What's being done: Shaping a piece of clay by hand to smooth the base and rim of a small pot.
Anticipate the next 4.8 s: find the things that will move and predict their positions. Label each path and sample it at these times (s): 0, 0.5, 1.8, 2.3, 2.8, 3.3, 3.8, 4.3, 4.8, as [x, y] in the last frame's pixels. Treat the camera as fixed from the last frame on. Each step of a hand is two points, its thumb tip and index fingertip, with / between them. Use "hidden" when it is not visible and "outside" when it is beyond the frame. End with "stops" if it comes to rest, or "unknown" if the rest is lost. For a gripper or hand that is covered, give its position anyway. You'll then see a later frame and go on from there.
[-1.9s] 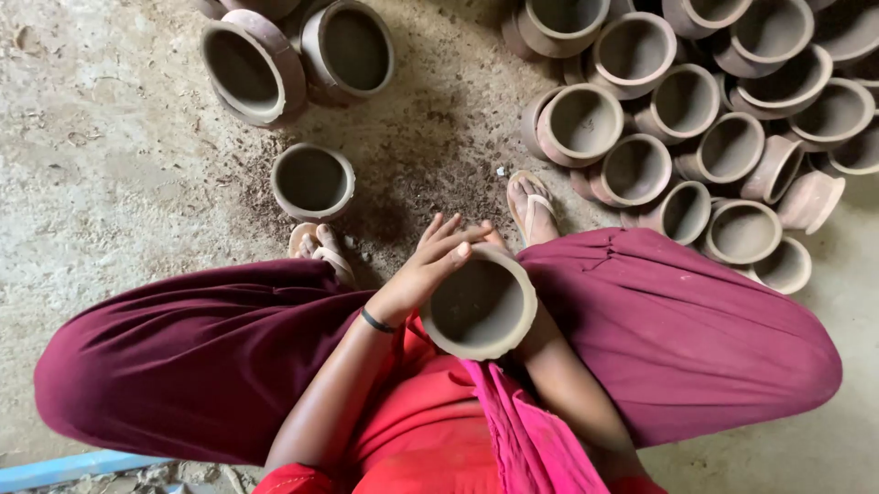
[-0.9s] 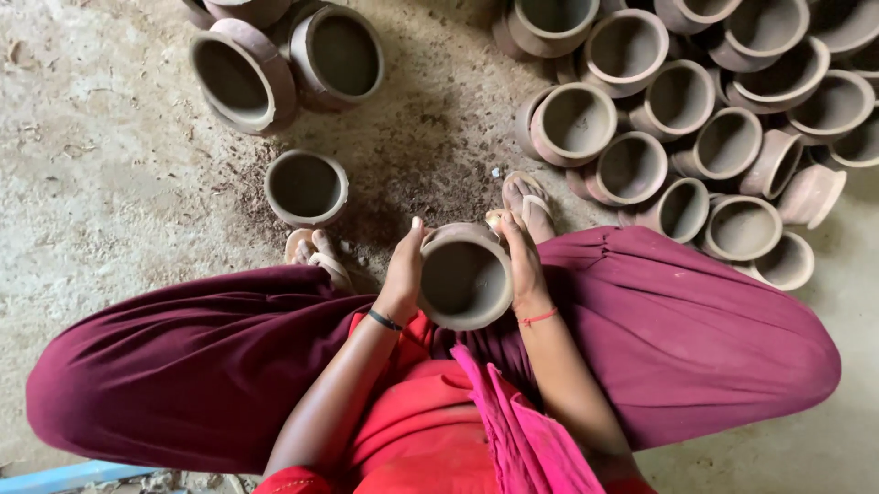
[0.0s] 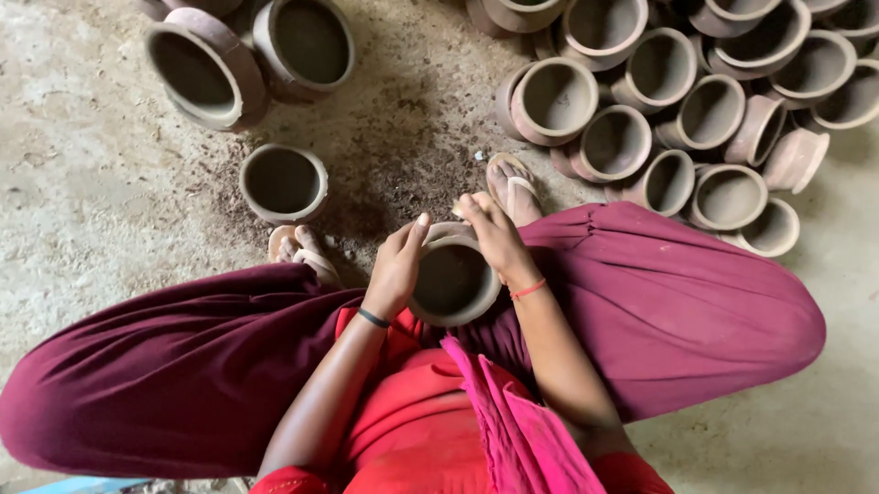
small clay pot: [452, 274] [438, 261] [442, 263] [439, 251] [437, 243] [437, 237] [442, 233] [443, 231] [452, 228]
metal ring scraper: [463, 210] [475, 213] [469, 206] [479, 197] [485, 200] [491, 198] [499, 206] [502, 217] [510, 208]
left hand: [421, 221]/[426, 227] [400, 210]/[423, 224] [423, 220]/[428, 222] [402, 213]/[415, 215] [387, 211]/[400, 218] [383, 217]/[396, 219] [381, 214]/[398, 221] [383, 220]/[398, 223] [379, 225]/[388, 216]
right hand: [472, 198]/[460, 208] [482, 211]/[460, 211] [490, 199]/[469, 201] [497, 191]/[476, 187] [509, 193]/[488, 185] [518, 193]/[494, 180] [528, 200]/[497, 179] [524, 210]/[500, 182] [536, 202]/[500, 181]

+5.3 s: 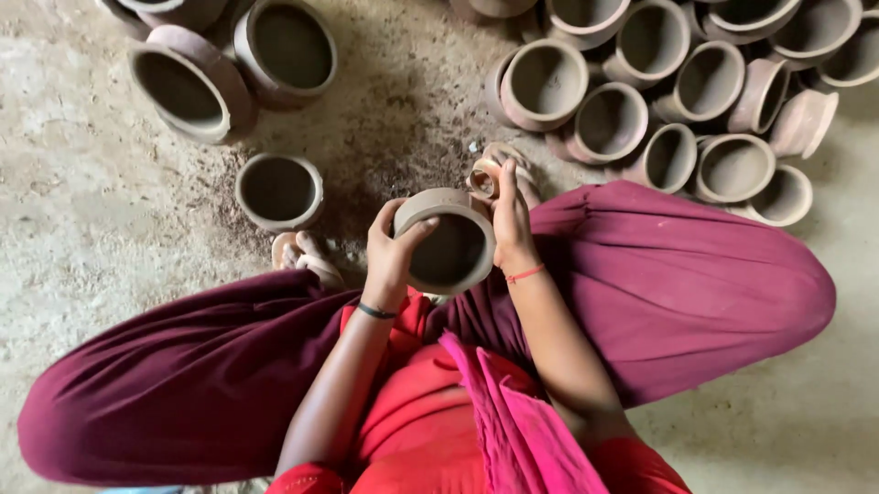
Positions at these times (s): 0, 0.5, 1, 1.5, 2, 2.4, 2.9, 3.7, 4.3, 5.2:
small clay pot: [445, 242] [435, 230] [436, 233] [432, 222] [435, 217] [436, 224] [432, 221] [456, 220] [459, 232] [448, 258]
metal ring scraper: [483, 181] [479, 186] [484, 189] [489, 191] [494, 188] [494, 195] [494, 193] [509, 166] [492, 201] [453, 279]
left hand: [432, 231]/[418, 209] [406, 221]/[404, 212] [403, 222]/[400, 217] [397, 220]/[393, 217] [401, 218]/[397, 213] [401, 229]/[395, 218] [430, 246]/[413, 232] [444, 253]/[461, 261] [439, 229]/[437, 235] [430, 260]/[463, 259]
right hand: [513, 171]/[477, 169] [505, 172]/[472, 171] [512, 175]/[482, 172] [509, 183]/[484, 176] [518, 185]/[475, 186] [521, 193]/[493, 198] [523, 189]/[488, 176] [540, 158]/[470, 155] [515, 172]/[485, 163] [429, 290]/[451, 243]

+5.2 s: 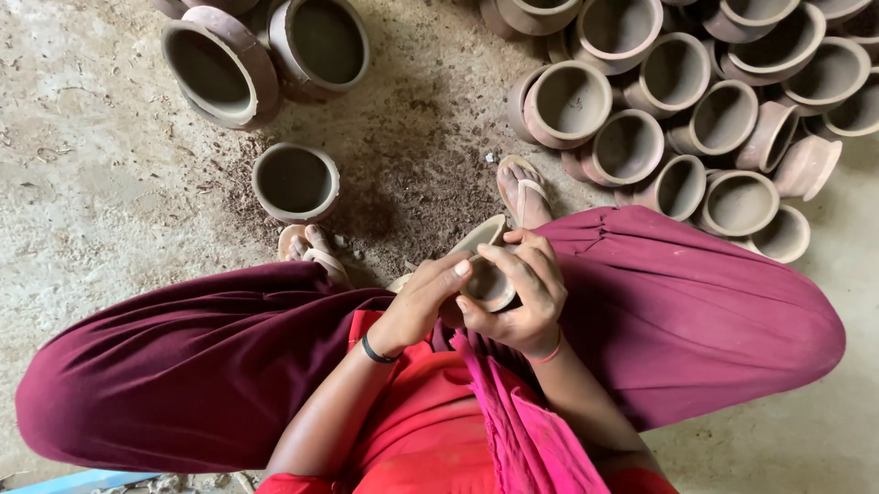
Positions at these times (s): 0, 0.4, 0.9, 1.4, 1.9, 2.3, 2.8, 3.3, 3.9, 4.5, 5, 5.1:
small clay pot: [478, 261] [482, 268] [482, 271] [474, 259] [466, 255] [468, 261] [468, 255] [503, 275] [486, 268] [483, 280] stops
metal ring scraper: [485, 283] [481, 293] [480, 294] [474, 290] [482, 296] [482, 294] [490, 311] [507, 287] [530, 253] [520, 302] stops
left hand: [458, 262]/[487, 264] [434, 253]/[496, 265] [458, 261]/[489, 280] [443, 248]/[475, 256] [427, 238]/[442, 254] [423, 239]/[445, 248] [422, 232]/[459, 222] [472, 287]/[469, 315] [463, 272]/[445, 298] [467, 307]/[434, 320] [462, 311]/[432, 323] [458, 307]/[429, 321]
right hand: [459, 292]/[487, 247] [444, 322]/[486, 248] [439, 316]/[479, 254] [447, 299]/[472, 251] [456, 322]/[486, 254] [458, 314]/[485, 256] [483, 342]/[502, 268] [549, 207]/[535, 180] [537, 284]/[539, 205] [489, 296]/[530, 248] [489, 299]/[521, 252] [489, 295]/[520, 250]

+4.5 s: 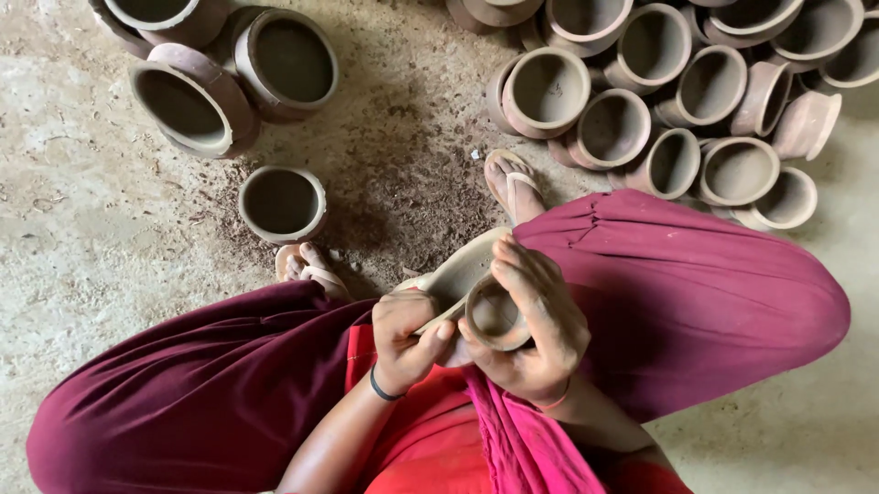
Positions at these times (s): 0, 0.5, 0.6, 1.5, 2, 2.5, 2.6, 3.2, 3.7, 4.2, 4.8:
small clay pot: [464, 291] [465, 291] [462, 291] [434, 272] [437, 275] [423, 254] [430, 256] [462, 274] [438, 245] [435, 249] [450, 270]
metal ring scraper: [499, 313] [494, 316] [491, 312] [494, 313] [469, 314] [486, 317] [462, 334] [464, 198] [465, 236] [494, 305] [487, 315]
left hand: [454, 319]/[424, 333] [448, 324]/[422, 337] [444, 320]/[419, 335] [376, 288]/[377, 318] [379, 289]/[372, 322] [348, 248]/[380, 265] [351, 252]/[390, 227] [462, 341]/[446, 331] [400, 259]/[423, 240] [360, 242]/[402, 215] [402, 293]/[428, 256]
right hand: [468, 309]/[503, 257] [467, 313]/[493, 263] [467, 308]/[492, 261] [467, 327]/[496, 257] [444, 322]/[475, 259] [475, 328]/[515, 256] [446, 339]/[470, 278] [491, 197]/[464, 179] [456, 248]/[471, 199] [483, 312]/[500, 259] [481, 330]/[498, 273]

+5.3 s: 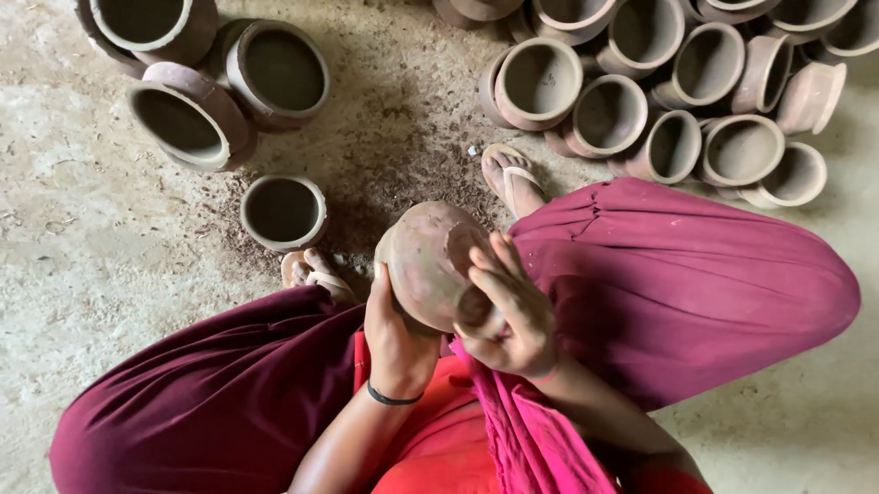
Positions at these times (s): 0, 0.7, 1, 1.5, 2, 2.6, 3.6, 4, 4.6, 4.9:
small clay pot: [434, 266] [434, 280] [442, 291] [444, 260] [433, 274] [443, 290] [448, 268] [457, 272] [468, 298] [476, 308]
metal ring scraper: [479, 312] [482, 330] [489, 306] [482, 221] [485, 334] [506, 308] [471, 249] [475, 195] [535, 266] [508, 281]
left hand: [377, 268]/[418, 234] [389, 287]/[436, 254] [403, 355]/[426, 292] [404, 281]/[429, 254] [390, 299]/[420, 263] [459, 359]/[463, 316] [401, 290]/[433, 262] [451, 329]/[460, 318] [407, 276]/[452, 253] [424, 280]/[465, 269]
right hand: [460, 321]/[479, 267] [477, 330]/[479, 297] [478, 323]/[493, 268] [473, 243]/[470, 193] [471, 323]/[480, 303] [511, 331]/[507, 266] [464, 266]/[471, 210] [488, 211]/[457, 211] [524, 267]/[525, 197] [494, 309]/[482, 261]

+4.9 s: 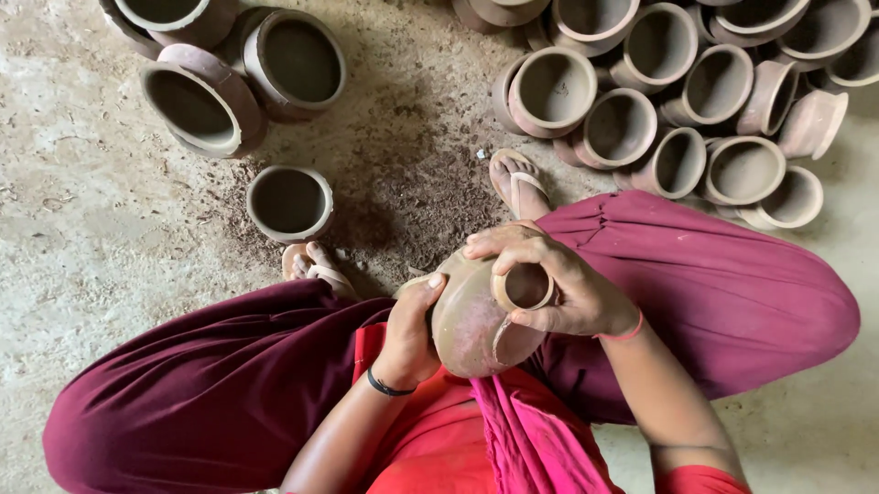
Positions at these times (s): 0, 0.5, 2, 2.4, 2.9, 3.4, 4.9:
small clay pot: [488, 310] [476, 296] [478, 279] [479, 293] [476, 296] [461, 283] [444, 276]
metal ring scraper: [525, 284] [559, 299] [541, 281] [547, 267] [543, 280] [523, 280] [516, 239]
left hand: [435, 279]/[475, 271] [419, 263]/[460, 256] [416, 260]/[461, 249] [398, 265]/[456, 252] [392, 279]/[451, 263] [387, 289]/[435, 258] [375, 264]/[425, 242]
right hand: [509, 312]/[500, 263] [553, 311]/[544, 268] [533, 306]/[522, 261] [549, 291]/[534, 246] [539, 308]/[526, 260] [514, 310]/[505, 264] [518, 262]/[552, 195]

